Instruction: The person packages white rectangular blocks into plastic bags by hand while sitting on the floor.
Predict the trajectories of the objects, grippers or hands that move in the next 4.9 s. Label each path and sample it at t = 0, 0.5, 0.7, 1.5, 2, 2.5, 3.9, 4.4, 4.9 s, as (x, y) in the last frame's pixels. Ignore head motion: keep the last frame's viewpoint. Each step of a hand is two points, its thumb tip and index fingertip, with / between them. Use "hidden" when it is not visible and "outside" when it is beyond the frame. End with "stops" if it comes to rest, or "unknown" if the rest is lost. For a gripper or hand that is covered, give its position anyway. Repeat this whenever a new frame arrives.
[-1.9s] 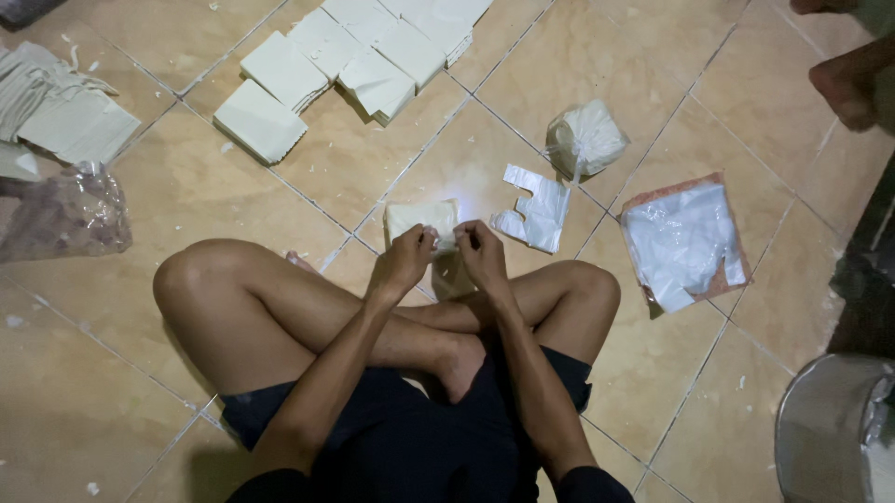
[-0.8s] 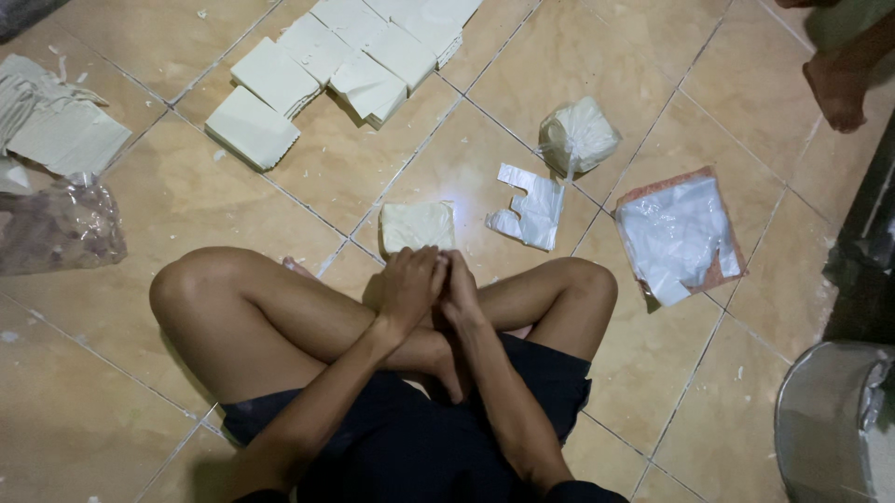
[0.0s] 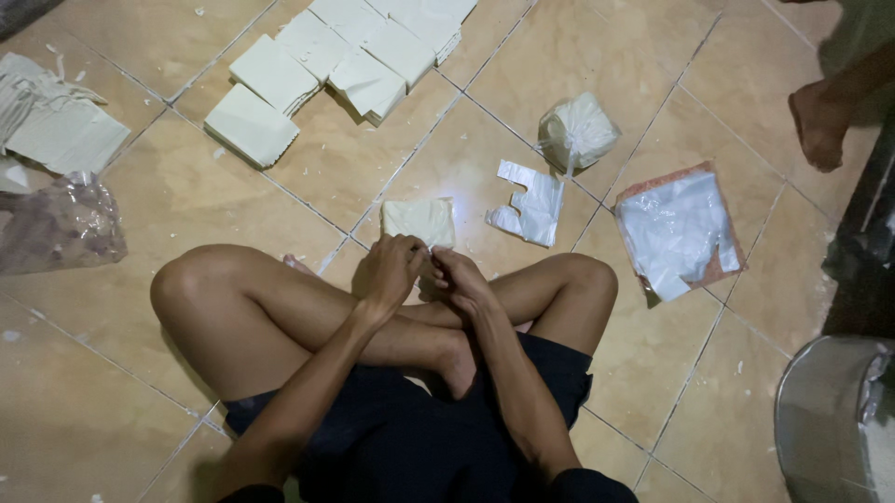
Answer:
bagged white block: (418, 224) (418, 221) (419, 222) (419, 224) (448, 210) (521, 127) stops
stack of white plastic bags: (531, 204) (531, 204) (531, 204) (531, 204) (531, 204) (531, 204) (451, 221) (446, 227) (485, 216)
left hand: (427, 261)/(425, 261) (435, 260)/(429, 262) (433, 255)/(426, 260) (427, 233)/(404, 243) (443, 210)/(410, 204) (426, 200)/(408, 202) (468, 241)/(437, 213) (456, 236)/(427, 211) (425, 233)/(424, 228)
right hand: (434, 256)/(435, 262) (440, 255)/(436, 255) (437, 256)/(436, 254) (436, 225)/(453, 233) (435, 215)/(454, 221) (516, 143)/(532, 150) (453, 210)/(460, 221) (460, 230)/(460, 219) (531, 220)/(544, 207)

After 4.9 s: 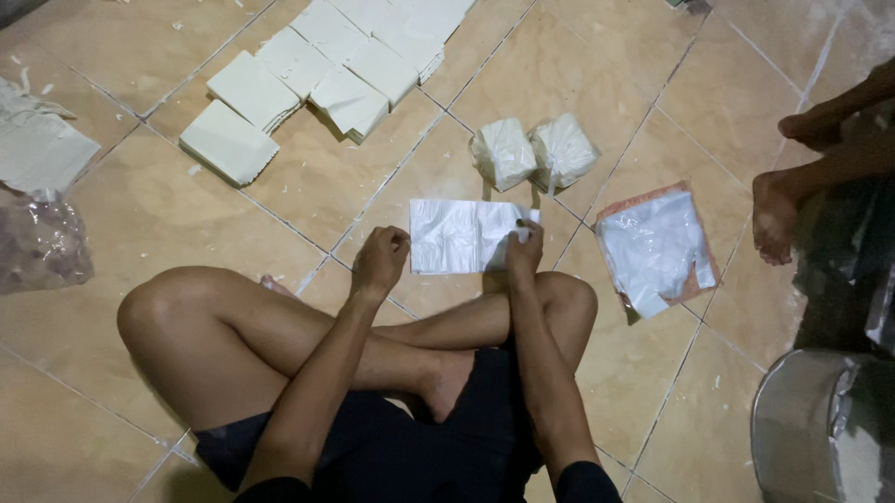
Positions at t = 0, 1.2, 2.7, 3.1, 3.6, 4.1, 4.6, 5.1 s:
stack of white plastic bags: (468, 236) (482, 226) (487, 216) stops
thin translucent plastic bag: hidden (479, 222) (498, 244) (492, 249) (478, 257) (570, 220) (523, 211) (496, 249)
left hand: (408, 252)/(407, 247) (445, 265)/(445, 252) (472, 229)/(456, 249) (490, 237)/(491, 247) (487, 226)/(462, 251) (436, 219)/(422, 210) (522, 224)/(505, 205) (507, 236)/(501, 238)
right hand: (514, 239)/(527, 226) (496, 230)/(495, 229) (532, 237)/(530, 232) (512, 233)/(508, 244) (493, 242)/(492, 245) (587, 226)/(589, 236) (512, 234)/(516, 243) (491, 244)/(506, 259)

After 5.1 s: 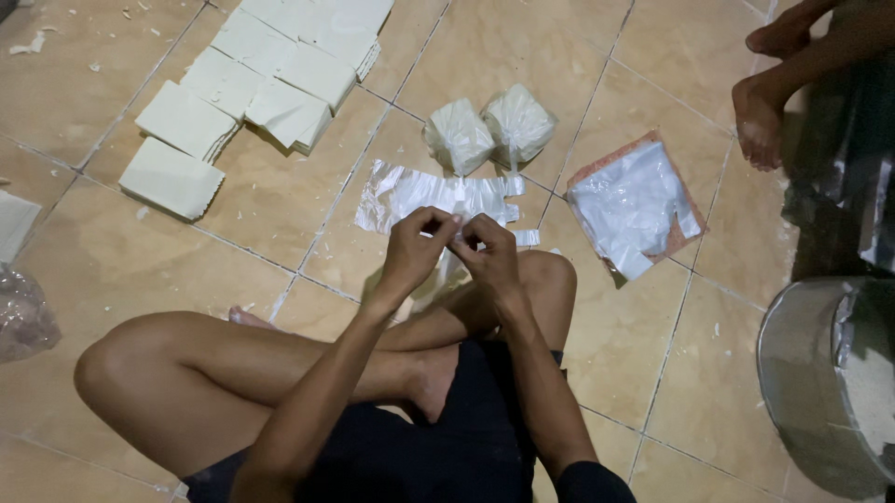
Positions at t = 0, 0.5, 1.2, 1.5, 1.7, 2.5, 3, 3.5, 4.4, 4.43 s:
thin translucent plastic bag: (453, 245) (459, 236) (469, 238) (439, 225) (437, 245) (416, 272) (416, 269) (422, 271) (407, 259) (407, 260)
left hand: (461, 229)/(456, 231) (414, 218)/(421, 226) (434, 234)/(447, 242) (391, 219)/(408, 233) (426, 249)/(418, 267) (409, 250)/(404, 282) (422, 263)/(417, 275) (387, 243)/(414, 261) (378, 243)/(375, 247) (376, 243)/(372, 247)
right hand: (448, 240)/(465, 252) (503, 216)/(500, 226) (531, 216)/(495, 217) (494, 233)/(499, 238) (458, 239)/(477, 212) (433, 238)/(427, 265) (434, 242)/(427, 263) (434, 243)/(426, 250) (439, 234)/(437, 245) (441, 232)/(438, 244)

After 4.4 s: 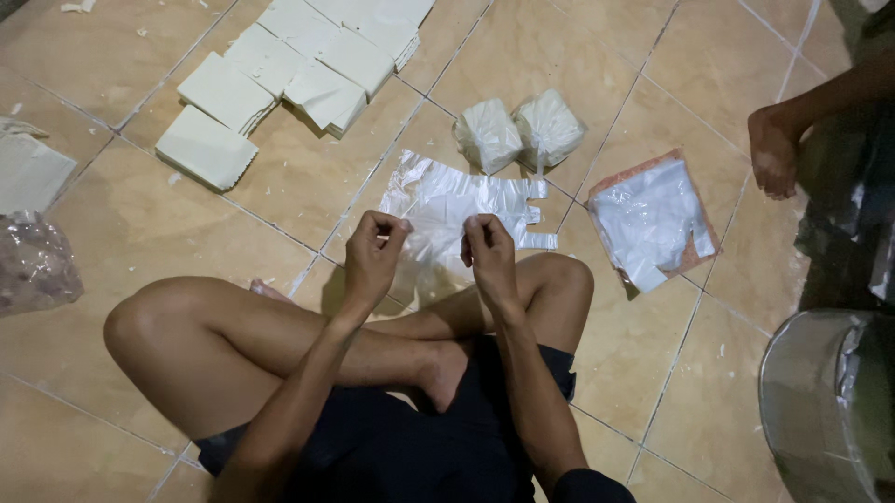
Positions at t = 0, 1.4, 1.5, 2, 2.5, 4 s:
thin translucent plastic bag: (435, 251) (405, 221) (392, 211) (389, 192) (381, 205) (335, 244)
left hand: (410, 232)/(405, 235) (415, 239)/(415, 222) (397, 233)/(398, 219) (389, 201)/(344, 214) (386, 216)/(372, 204) (218, 159)/(162, 143)
right hand: (472, 228)/(467, 239) (426, 207)/(425, 209) (429, 189)/(426, 195) (437, 189)/(420, 184) (414, 245)/(449, 196) (216, 169)/(256, 144)

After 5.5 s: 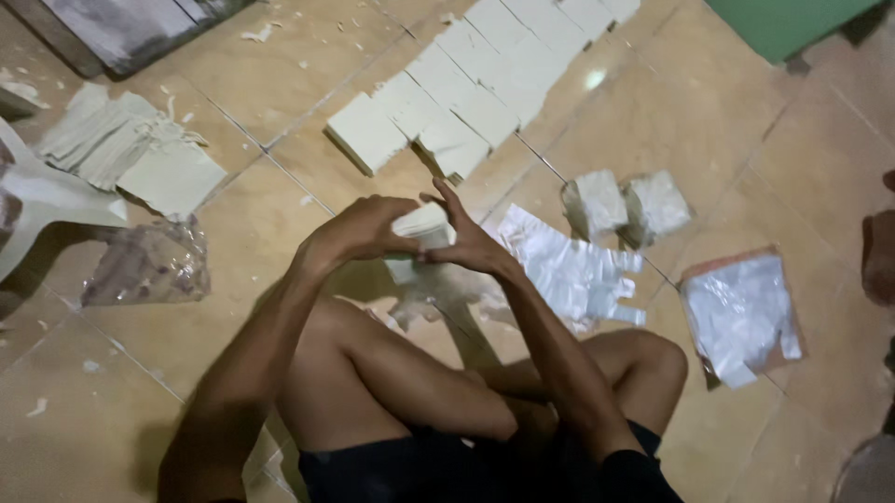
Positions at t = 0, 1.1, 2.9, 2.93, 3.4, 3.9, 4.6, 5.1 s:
thin translucent plastic bag: (441, 293) (501, 282) (540, 307) (542, 306) (563, 306) (544, 294) (532, 292) (543, 296)
white block of stacked sheets: (424, 228) (510, 313) (536, 314) (544, 312) (576, 297) (546, 283) (546, 290) (556, 295)
left hand: (429, 259)/(423, 231) (494, 320)/(500, 305) (627, 355)/(616, 326) (633, 369)/(624, 331) (561, 381)/(549, 382) (547, 379)/(535, 366) (545, 345)/(538, 346) (554, 311)/(559, 307)
right hand: (418, 271)/(434, 191) (504, 308)/(481, 309) (580, 351)/(577, 330) (593, 348)/(590, 327) (586, 302)/(558, 276) (531, 284)/(560, 287) (543, 317)/(546, 310) (575, 331)/(579, 336)

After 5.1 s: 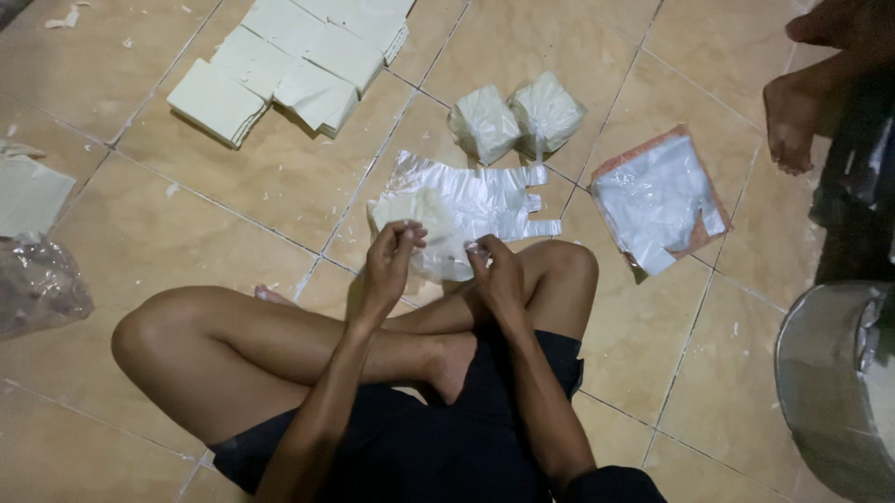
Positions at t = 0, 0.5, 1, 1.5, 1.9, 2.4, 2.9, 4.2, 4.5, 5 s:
left hand: (412, 240)/(423, 236) (420, 230)/(433, 222) (400, 217)/(408, 206) (418, 231)/(413, 225) (435, 243)/(432, 224) (422, 225)/(423, 221) (431, 237)/(437, 236) (422, 279)/(407, 277) (442, 261)/(436, 201) (444, 253)/(442, 208)
right hand: (467, 257)/(475, 261) (450, 245)/(450, 256) (435, 230)/(429, 215) (431, 234)/(428, 229) (429, 235)/(442, 223) (426, 241)/(426, 240) (426, 241)/(436, 231) (460, 217)/(456, 215) stops

